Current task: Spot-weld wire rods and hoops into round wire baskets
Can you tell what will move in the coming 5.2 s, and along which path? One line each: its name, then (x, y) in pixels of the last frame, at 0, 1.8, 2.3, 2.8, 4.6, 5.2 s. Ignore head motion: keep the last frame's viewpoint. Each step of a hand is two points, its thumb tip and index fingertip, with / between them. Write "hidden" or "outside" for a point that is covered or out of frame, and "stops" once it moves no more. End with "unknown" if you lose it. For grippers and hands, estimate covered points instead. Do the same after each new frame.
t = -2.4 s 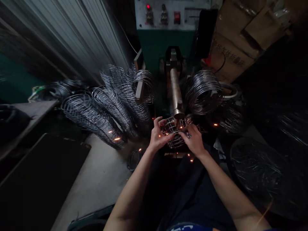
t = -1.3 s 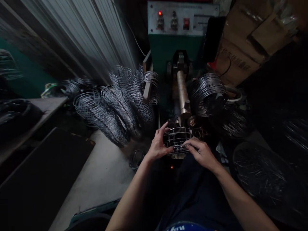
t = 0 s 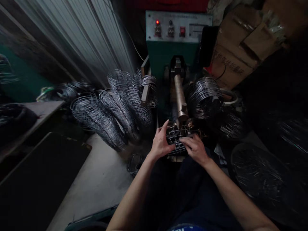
round wire basket: (177, 139) (172, 132) (178, 142) (177, 143) (178, 130) (179, 130)
short wire rod: hidden hidden (227, 150) (180, 147) hidden hidden
left hand: (173, 144)/(168, 120) (164, 139)/(152, 122) (173, 148)/(161, 125) (176, 149)/(162, 127) (179, 135)/(166, 114) (167, 145)/(155, 128)
right hand: (184, 142)/(179, 140) (238, 179)/(239, 180) (230, 146)/(227, 144) (181, 147)/(179, 146) (183, 131)/(185, 128) (240, 166)/(241, 167)

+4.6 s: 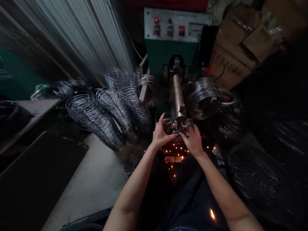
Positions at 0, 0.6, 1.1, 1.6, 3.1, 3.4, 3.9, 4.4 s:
round wire basket: (176, 131) (177, 131) (174, 133) (177, 141) (176, 134) (177, 132) (175, 132) (176, 129)
left hand: (177, 135)/(164, 114) (165, 146)/(153, 128) (168, 141)/(159, 126) (172, 147)/(165, 125) (178, 139)/(165, 118) (178, 135)/(165, 113) (163, 120)/(164, 121) (163, 119)/(162, 116)
right hand: (182, 132)/(183, 129) (238, 167)/(239, 168) (241, 182)/(245, 186) (216, 146)/(212, 142) (181, 135)/(182, 132) (180, 133)/(182, 128) (187, 117)/(185, 118) (186, 118)/(188, 122)

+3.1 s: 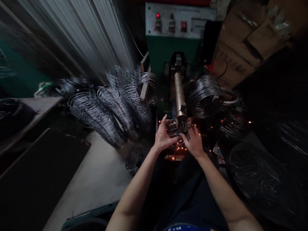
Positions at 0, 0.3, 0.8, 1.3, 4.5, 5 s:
left hand: (179, 137)/(166, 116) (178, 133)/(166, 111) (164, 118)/(165, 119) (164, 117)/(163, 113) unknown
right hand: (182, 133)/(183, 130) (181, 131)/(183, 126) (188, 115)/(186, 116) (187, 116)/(189, 121) (221, 130)/(221, 128) (224, 99)/(225, 95)

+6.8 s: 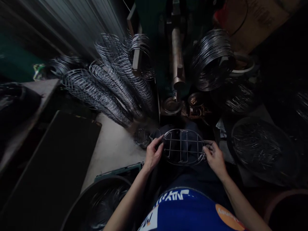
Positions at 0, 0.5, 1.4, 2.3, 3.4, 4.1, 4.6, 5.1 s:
oval wire basket frame: (183, 147) (185, 146) (183, 147) (184, 147) (183, 150) (178, 145) (176, 143) (179, 146)
left hand: (163, 142)/(164, 135) (163, 143)/(165, 134) (157, 146)/(157, 137) (165, 143)/(169, 134) (141, 106)/(140, 104) (149, 66)/(141, 28) (145, 70)/(142, 39) (141, 74)/(137, 54)
right hand: (203, 147)/(203, 142) (203, 144)/(201, 137) (206, 143)/(201, 138) (205, 139)/(199, 135) (202, 145)/(199, 138) (197, 140)/(194, 135) stops

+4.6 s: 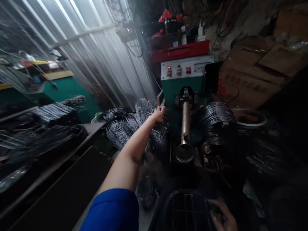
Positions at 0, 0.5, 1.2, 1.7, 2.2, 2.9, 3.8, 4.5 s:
oval wire basket frame: (188, 212) (192, 223) (192, 224) (193, 227) outside (193, 229) outside (195, 230)
wire hoop: hidden hidden hidden (158, 128) (153, 149) (193, 226) hidden hidden
left hand: (163, 124)/(164, 106) (160, 128)/(159, 116) (160, 120)/(161, 120) (157, 123)/(159, 122) (141, 149)/(146, 146) (168, 214)/(170, 208) outside/(170, 219) outside/(171, 213)
right hand: (213, 212)/(209, 202) (213, 214)/(210, 206) (213, 213)/(209, 205) (216, 221)/(213, 208) (223, 222)/(219, 206) (218, 219)/(214, 201) outside/(215, 216) outside/(218, 215)

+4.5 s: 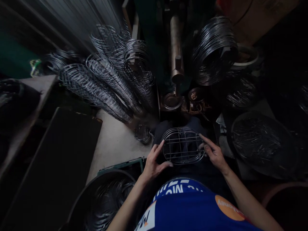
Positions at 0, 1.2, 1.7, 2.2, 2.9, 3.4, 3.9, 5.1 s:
oval wire basket frame: (183, 146) (188, 152) (194, 145) (186, 130) (188, 134) (189, 133) (181, 121) (169, 122)
left hand: (172, 162)/(163, 141) (187, 149)/(189, 124) (180, 149)/(187, 125) (177, 135)/(175, 117) (179, 138)/(180, 122) (179, 137)/(178, 124) (174, 127)/(174, 116) (169, 130)/(168, 115)
right hand: (203, 147)/(199, 135) (202, 172)/(204, 145) (239, 143)/(243, 142) (232, 140)/(232, 142) (233, 142)/(230, 139) (236, 134)/(237, 140) (208, 121)/(203, 120) unknown

